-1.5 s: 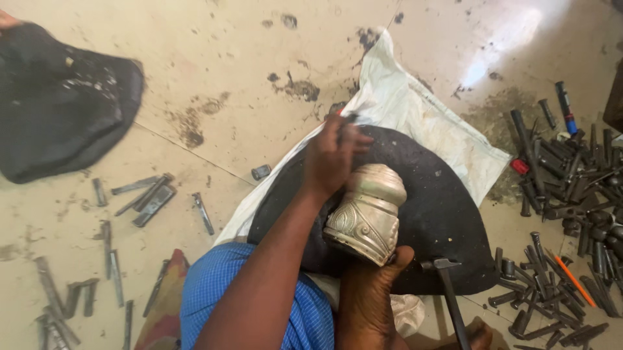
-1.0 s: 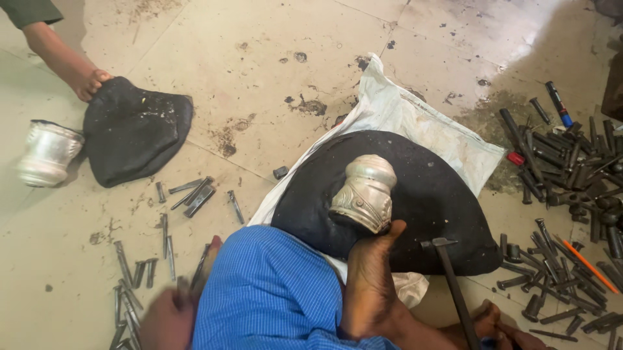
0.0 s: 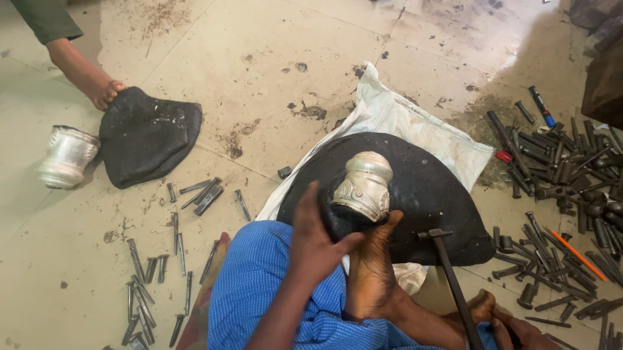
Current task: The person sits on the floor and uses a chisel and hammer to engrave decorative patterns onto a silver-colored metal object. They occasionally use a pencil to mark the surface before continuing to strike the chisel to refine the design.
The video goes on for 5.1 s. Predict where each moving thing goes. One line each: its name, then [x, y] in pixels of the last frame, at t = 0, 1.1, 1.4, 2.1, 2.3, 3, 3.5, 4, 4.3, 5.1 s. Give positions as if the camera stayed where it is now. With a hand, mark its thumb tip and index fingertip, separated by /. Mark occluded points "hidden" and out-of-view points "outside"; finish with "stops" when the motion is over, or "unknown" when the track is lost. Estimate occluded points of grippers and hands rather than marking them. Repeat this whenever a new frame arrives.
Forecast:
black-handled hammer: [454, 286] [454, 286] [454, 286] [454, 286] [454, 286] [454, 286] [454, 286] [454, 286] [454, 286] [479, 267]
left hand: [358, 237]/[309, 185] [392, 221]/[341, 176] [391, 221]/[342, 177] [389, 224]/[339, 179] [389, 228]/[340, 181] [391, 230]/[342, 183] [392, 231]/[343, 183] [391, 228]/[341, 181] [389, 227]/[341, 182] [209, 328]/[207, 321]
right hand: [472, 298]/[475, 289] [486, 319]/[493, 304] [488, 318]/[494, 305] [492, 315]/[498, 303] [494, 315]/[501, 302] [502, 320]/[508, 311] [501, 325]/[502, 311] [495, 315]/[504, 306] [482, 302]/[488, 291] [373, 210]/[378, 204]

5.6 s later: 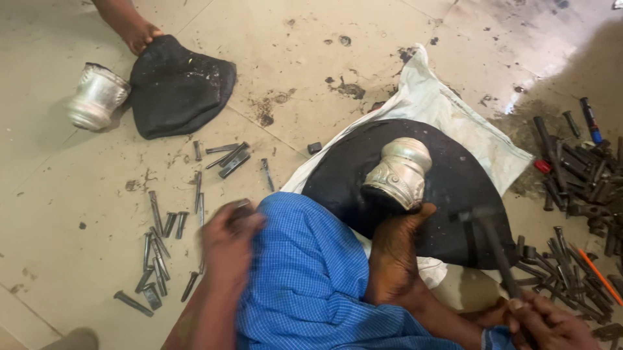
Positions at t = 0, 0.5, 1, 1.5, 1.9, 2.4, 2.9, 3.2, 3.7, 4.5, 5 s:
black-handled hammer: [504, 267] [497, 240] [480, 210] [450, 200] [511, 167] [483, 186] [487, 204] [482, 204] [453, 180] [482, 246] [457, 288]
short steel chisel: [240, 207] [388, 168] [388, 171] [387, 171] [387, 171] [387, 172] [386, 171] [376, 167] [380, 171] [323, 159] [343, 171]
left hand: [259, 221]/[255, 208] [389, 177]/[388, 163] [387, 178]/[389, 165] [387, 178]/[389, 165] [386, 178]/[391, 165] [386, 179]/[389, 166] [385, 178]/[387, 165] [378, 174]/[377, 163] [380, 177]/[385, 164] [338, 160]/[340, 159] [349, 172]/[352, 165]
right hand: [514, 303]/[509, 297] [523, 310]/[530, 286] [507, 280]/[516, 242] [488, 268]/[485, 225] [526, 258]/[534, 212] [503, 264]/[510, 226] [511, 276]/[520, 238] [508, 279]/[517, 240] [490, 253]/[490, 208] [501, 296]/[499, 270] [367, 180]/[405, 161]

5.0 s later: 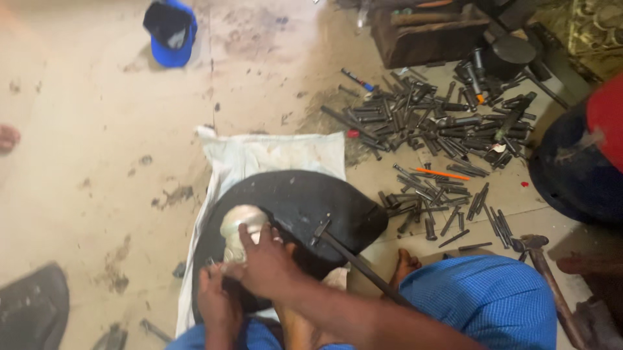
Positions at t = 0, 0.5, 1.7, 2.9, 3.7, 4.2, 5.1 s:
engraved silver vessel: [245, 236] [260, 240] [264, 243] [259, 245] stops
orange pencil: [441, 174] [441, 174] [391, 229] [327, 233] [330, 229] stops
short steel chisel: [214, 269] [240, 272] [237, 211] [230, 210] stops
left hand: [220, 266]/[219, 258] [243, 274]/[244, 273] [236, 209]/[241, 212] [232, 206]/[233, 207] stops
right hand: [228, 268]/[248, 224] [294, 235]/[285, 208] [377, 198]/[366, 188] [296, 256]/[289, 253] [295, 254]/[291, 250] stops

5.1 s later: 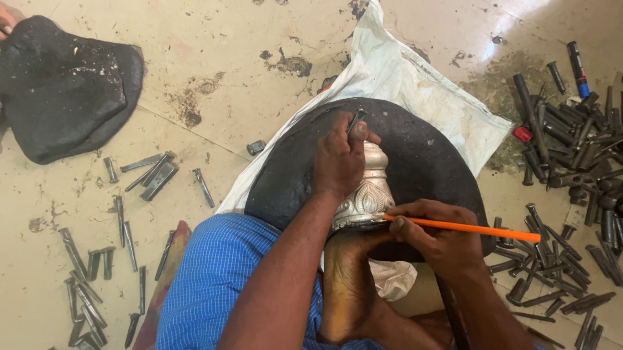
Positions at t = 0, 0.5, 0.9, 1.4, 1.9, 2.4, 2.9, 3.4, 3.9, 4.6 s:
orange pencil: [462, 227] [457, 233] [455, 236] [462, 233] [460, 233] [457, 235] [455, 273] [450, 258] [445, 253] [454, 252]
right hand: [398, 222]/[392, 212] [392, 222]/[388, 212] [392, 226]/[387, 214] [398, 219]/[392, 210] [397, 223]/[393, 214] [396, 224]/[391, 214] [416, 233]/[411, 218] [394, 226]/[394, 217] stops

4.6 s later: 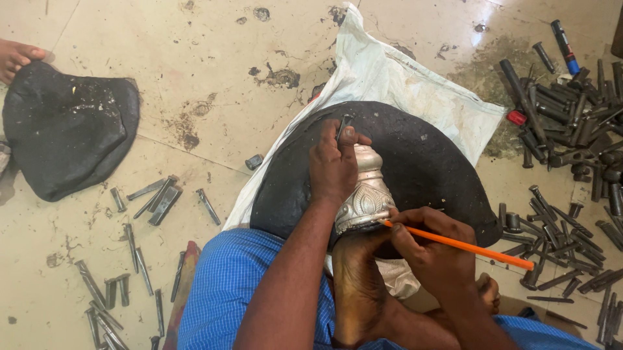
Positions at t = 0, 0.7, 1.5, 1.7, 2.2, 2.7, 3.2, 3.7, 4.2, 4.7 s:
engraved silver vessel: [365, 190] [364, 190] [365, 189] [364, 190] [364, 189] [364, 190] [359, 189] [356, 177] [352, 173] [352, 173]
orange pencil: [458, 244] [454, 241] [449, 241] [457, 238] [458, 236] [456, 235] [387, 297] [389, 283] [393, 274] [597, 274]
short steel chisel: [345, 126] [343, 127] [343, 126] [344, 126] [343, 126] [342, 127] [337, 127] [336, 117] [231, 245] [288, 262]
left hand: [351, 124]/[345, 122] [351, 123]/[345, 122] [350, 123]/[345, 122] [350, 123]/[344, 121] [350, 122]/[345, 122] [350, 124]/[344, 123] [344, 127]/[342, 126] [338, 123]/[333, 117] [240, 236]/[241, 230] [310, 248]/[307, 256]
right hand: [396, 224]/[395, 217] [396, 222]/[394, 214] [391, 226]/[388, 215] [396, 224]/[394, 215] [398, 223]/[394, 215] [400, 219]/[395, 208] [381, 288]/[376, 267] [369, 270]/[374, 245] [380, 280]/[379, 252] [565, 264]/[570, 257]

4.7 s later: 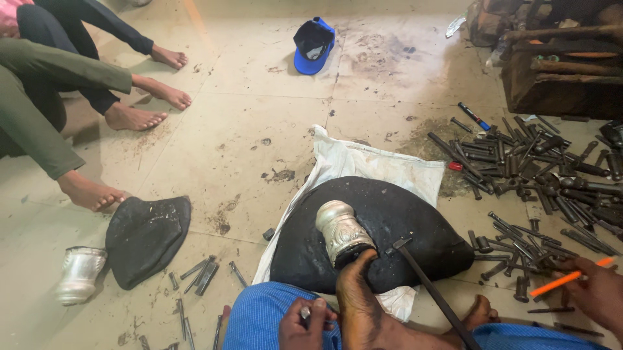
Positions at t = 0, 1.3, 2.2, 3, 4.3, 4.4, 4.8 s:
engraved silver vessel: [344, 232] [340, 228] [329, 231] stops
black-handled hammer: [432, 290] [432, 290] [435, 293] [378, 222] [374, 163] [344, 227] [382, 191]
orange pencil: [571, 277] [543, 307] [530, 307] stops
short steel chisel: [305, 314] [312, 230] [292, 235] [322, 227] stops
left hand: [321, 298]/[320, 307] [346, 242]/[322, 219] [300, 240]/[297, 228] [327, 236]/[326, 224] stops
right hand: [552, 279]/[556, 272] [538, 308]/[552, 289] [458, 322]/[457, 312] [457, 270]/[453, 240] [462, 235]/[458, 219] [444, 259]/[434, 233] [473, 233]/[464, 201]

